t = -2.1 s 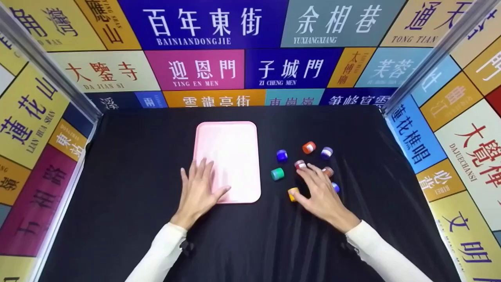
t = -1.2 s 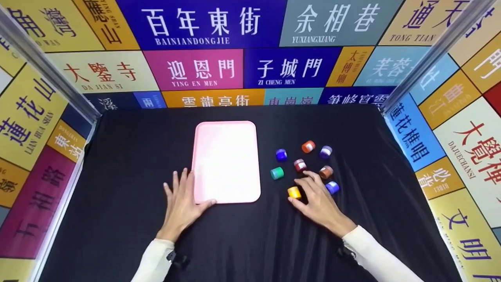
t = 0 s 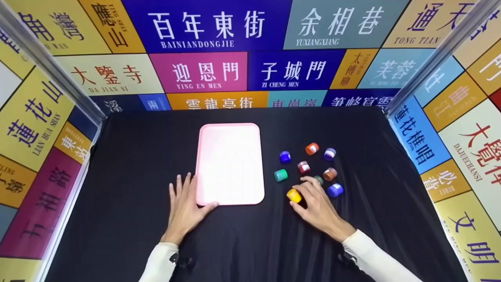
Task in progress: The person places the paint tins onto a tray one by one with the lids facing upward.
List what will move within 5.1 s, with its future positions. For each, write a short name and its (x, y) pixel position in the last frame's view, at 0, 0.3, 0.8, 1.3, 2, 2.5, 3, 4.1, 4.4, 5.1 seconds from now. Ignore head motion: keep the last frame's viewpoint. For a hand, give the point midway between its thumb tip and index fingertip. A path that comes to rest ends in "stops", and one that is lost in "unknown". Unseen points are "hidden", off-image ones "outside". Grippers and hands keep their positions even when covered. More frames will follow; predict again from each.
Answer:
yellow paint tin: (294, 196) (292, 193) (277, 187) (260, 188) (240, 186) (227, 185) (219, 188) stops
right hand: (296, 192) (295, 190) (281, 185) (263, 186) (244, 185) (231, 184) (222, 186) (240, 184) (253, 183) (275, 176)

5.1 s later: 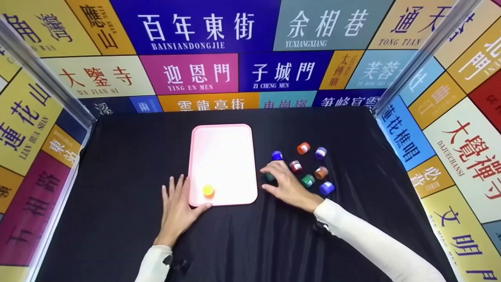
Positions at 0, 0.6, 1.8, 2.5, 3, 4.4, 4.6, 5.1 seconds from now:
teal green paint tin: (271, 176) (274, 175) (268, 173) (248, 183) (239, 187) (223, 192) stops
right hand: (267, 175) (274, 172) (270, 171) (251, 181) (241, 185) (230, 187) (235, 183) (256, 167)

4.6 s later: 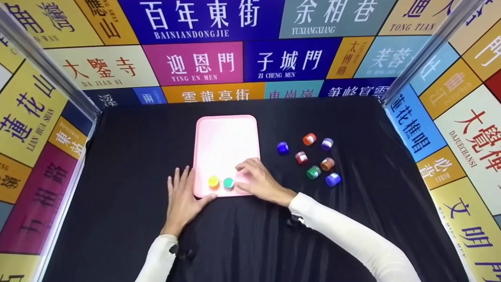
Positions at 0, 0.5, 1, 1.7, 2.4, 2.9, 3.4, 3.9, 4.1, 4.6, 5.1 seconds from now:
dark red paint tin: (301, 158) (301, 158) (301, 158) (301, 156) (302, 156) (302, 156) (302, 157) (296, 153) (293, 152) (272, 154) (253, 154)
right hand: (241, 174) (262, 158) (288, 150) (299, 152) (304, 152) (305, 154) (304, 155) (300, 151) (297, 150) (277, 152) (257, 152)

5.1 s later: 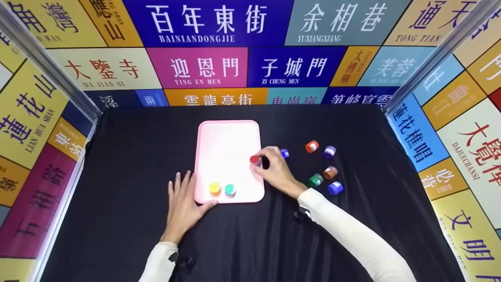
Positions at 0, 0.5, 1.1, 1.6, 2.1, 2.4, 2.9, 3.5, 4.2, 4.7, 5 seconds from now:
dark red paint tin: (255, 161) (231, 162) (221, 166) stops
dark blue paint tin: (285, 154) (285, 154) (285, 154) (285, 154) (285, 154) (285, 154) (285, 154) (285, 155) (284, 159) (282, 156) (274, 152)
right hand: (259, 159) (235, 161) (225, 164) (235, 161) (254, 156) (268, 153) (285, 147) (290, 148) (289, 156) (287, 154) (279, 151)

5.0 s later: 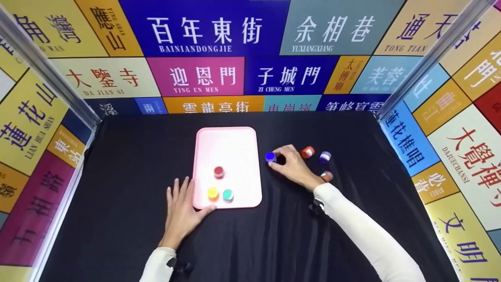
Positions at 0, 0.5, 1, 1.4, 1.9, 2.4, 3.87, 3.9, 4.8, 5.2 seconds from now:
dark blue paint tin: (270, 157) (255, 155) (239, 153) (227, 153) (220, 153) stops
right hand: (275, 157) (260, 154) (244, 153) (232, 152) (225, 153) (232, 154) (283, 144) (284, 144) (306, 149) (310, 151)

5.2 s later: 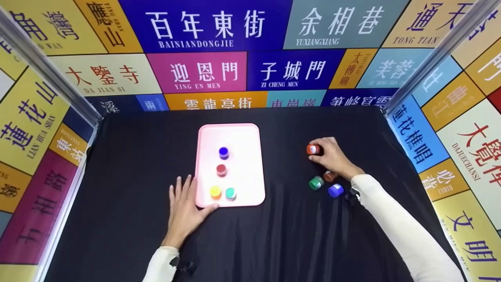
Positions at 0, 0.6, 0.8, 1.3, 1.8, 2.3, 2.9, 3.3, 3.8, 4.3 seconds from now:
orange paint tin: (313, 150) (313, 150) (313, 149) (309, 149) (294, 148) (281, 149) (267, 151) (259, 151) (247, 155) (238, 154)
right hand: (315, 148) (319, 148) (319, 148) (313, 146) (297, 144) (283, 146) (270, 148) (262, 149) (250, 152) (242, 151)

